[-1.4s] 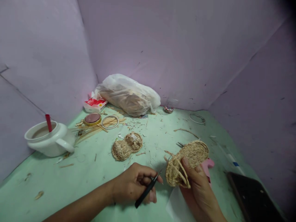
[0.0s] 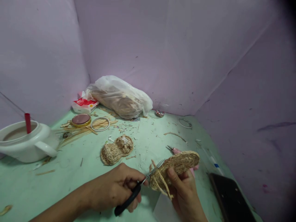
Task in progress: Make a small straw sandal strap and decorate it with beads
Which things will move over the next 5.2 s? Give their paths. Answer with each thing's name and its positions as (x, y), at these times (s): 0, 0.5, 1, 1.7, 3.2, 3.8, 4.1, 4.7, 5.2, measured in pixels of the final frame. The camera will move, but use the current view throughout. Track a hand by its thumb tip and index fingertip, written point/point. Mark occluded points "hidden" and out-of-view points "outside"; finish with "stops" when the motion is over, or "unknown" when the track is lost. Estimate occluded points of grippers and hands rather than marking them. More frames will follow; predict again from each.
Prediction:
woven straw sandal with plain straps: (175, 168) (173, 168) (171, 169) (174, 168) (173, 166) (188, 162) (184, 166) (170, 157) (156, 176)
black-handled scissors: (140, 185) (139, 188) (138, 186) (141, 188) (143, 184) (135, 181) (146, 191) (140, 175) (137, 192)
left hand: (133, 206)/(142, 202) (133, 213)/(146, 194) (133, 208)/(143, 201) (135, 212)/(146, 197) (138, 204)/(148, 197) (131, 201)/(143, 189) (136, 215)/(143, 210) (128, 187)/(141, 190) (124, 203)/(139, 199)
right hand: (168, 167)/(170, 165) (167, 168)/(169, 165) (166, 169)/(166, 165) (168, 169)/(168, 165) (167, 168)/(168, 164) (184, 162)/(182, 157) (181, 165)/(180, 158) (186, 165)/(186, 145) (166, 172)/(162, 174)

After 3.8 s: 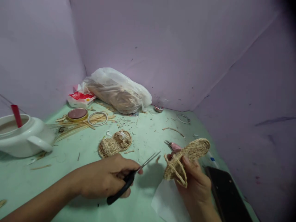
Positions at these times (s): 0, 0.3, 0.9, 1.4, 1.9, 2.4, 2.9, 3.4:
woven straw sandal with plain straps: (186, 156) (183, 159) (169, 151) (154, 170) stops
black-handled scissors: (133, 175) (144, 184) (138, 169) (136, 185) (138, 185) (140, 183) (140, 184) (139, 185)
left hand: (129, 194)/(141, 183) (134, 207)/(141, 202) (126, 181)/(139, 183) (122, 196)/(137, 192) (125, 198)/(143, 182) (127, 196)/(147, 176) (125, 199)/(145, 182) (123, 197)/(146, 179)
right hand: (183, 156)/(180, 151) (180, 159)/(179, 152) (185, 158)/(185, 139) (164, 166)/(161, 167) (165, 168)/(163, 172) (165, 168)/(165, 176) (165, 169)/(165, 177) (165, 170)/(165, 179)

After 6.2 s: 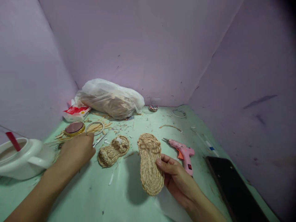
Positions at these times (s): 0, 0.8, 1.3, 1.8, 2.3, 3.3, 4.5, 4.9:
woven straw sandal with plain straps: (150, 164) (147, 167) (143, 177) (151, 162) (146, 165) (139, 160) (141, 158) (143, 156)
black-handled scissors: (96, 144) (90, 149) stops
left hand: (95, 144)/(99, 140) (129, 154)/(126, 152) (137, 161)/(136, 169) (60, 123)/(59, 123) (93, 127)/(86, 138) (134, 152)/(139, 160) (133, 156)/(136, 150) (134, 156)/(137, 147)
right hand: (155, 160)/(153, 158) (152, 165)/(152, 162) (144, 176)/(147, 171) (155, 161)/(156, 160) (151, 163)/(147, 155) (141, 180)/(140, 165) (153, 164)/(159, 140) (153, 162)/(157, 152)

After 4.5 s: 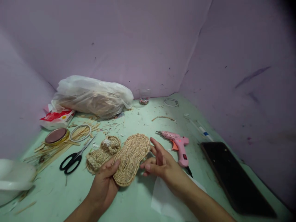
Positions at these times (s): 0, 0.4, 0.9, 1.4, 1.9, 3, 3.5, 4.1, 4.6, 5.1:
woven straw sandal with plain straps: (131, 159) (133, 157) (129, 153) (132, 155) (126, 157) (129, 156) (130, 158) (135, 165) (138, 174) (137, 181)
left hand: (122, 159)/(125, 152) (123, 160)/(126, 148) (118, 156)/(123, 148) (122, 160)/(128, 151) (113, 156)/(115, 147) (116, 156)/(118, 147) (119, 157)/(121, 150) (123, 170)/(129, 162) (130, 178)/(136, 163) (132, 177)/(138, 182)
right hand: (143, 166)/(150, 135) (143, 164)/(148, 149) (147, 174)/(153, 172) (144, 163)/(149, 156) (150, 172)/(152, 180) (147, 160)/(149, 171) (153, 159)/(161, 167) (162, 147)/(162, 141) (146, 169)/(139, 161) (143, 173)/(137, 172)

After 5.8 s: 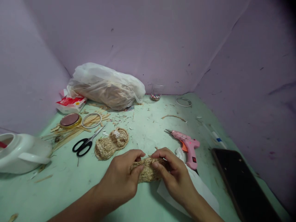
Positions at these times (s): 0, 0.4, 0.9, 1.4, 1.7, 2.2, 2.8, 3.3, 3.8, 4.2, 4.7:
woven straw sandal with plain straps: (147, 170) (139, 153) (140, 154) (137, 152) (135, 149) (135, 149) (135, 149) (136, 149) (136, 150) (136, 150) (140, 152)
pink hot glue gun: (189, 143) (189, 143) (189, 141) (218, 141) (180, 161) (176, 161) (176, 161) (176, 161) (176, 162) (177, 162) (202, 151)
left hand: (140, 165)/(144, 157) (133, 156)/(134, 157) (133, 155)/(134, 155) (132, 151)/(132, 152) (128, 151)/(131, 151) (129, 152)/(131, 152) (129, 152)/(132, 153) (130, 153)/(133, 154) (130, 153)/(133, 154) (130, 154)/(133, 155) (132, 164)/(139, 161)
right hand: (154, 163)/(151, 161) (186, 148)/(193, 153) (190, 149)/(189, 153) (197, 156)/(196, 149) (179, 179)/(172, 158) (179, 179)/(172, 157) (178, 179)/(171, 159) (178, 177)/(171, 159) (177, 177)/(172, 158) (177, 177)/(172, 159) (200, 166)/(185, 168)

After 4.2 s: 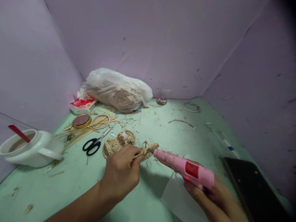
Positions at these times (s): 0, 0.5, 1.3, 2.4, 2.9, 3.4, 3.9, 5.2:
woven straw sandal with plain straps: (144, 152) (148, 154) (148, 163) (149, 162) (150, 161) (150, 161) (150, 162) (151, 177)
pink hot glue gun: (186, 168) (214, 159) (193, 147) stops
left hand: (138, 156)/(141, 157) (140, 166)/(147, 164) (147, 178)/(148, 179) (153, 173)/(151, 149) (152, 172)/(152, 147) (150, 174)/(152, 149) (150, 174)/(151, 146) (141, 165)/(141, 157)
right hand: (187, 183)/(181, 165) (211, 174)/(194, 175) (200, 154)/(201, 149) (161, 174)/(166, 147) (161, 173)/(166, 147) (162, 173)/(166, 147) (162, 173)/(167, 147) (170, 165)/(167, 150)

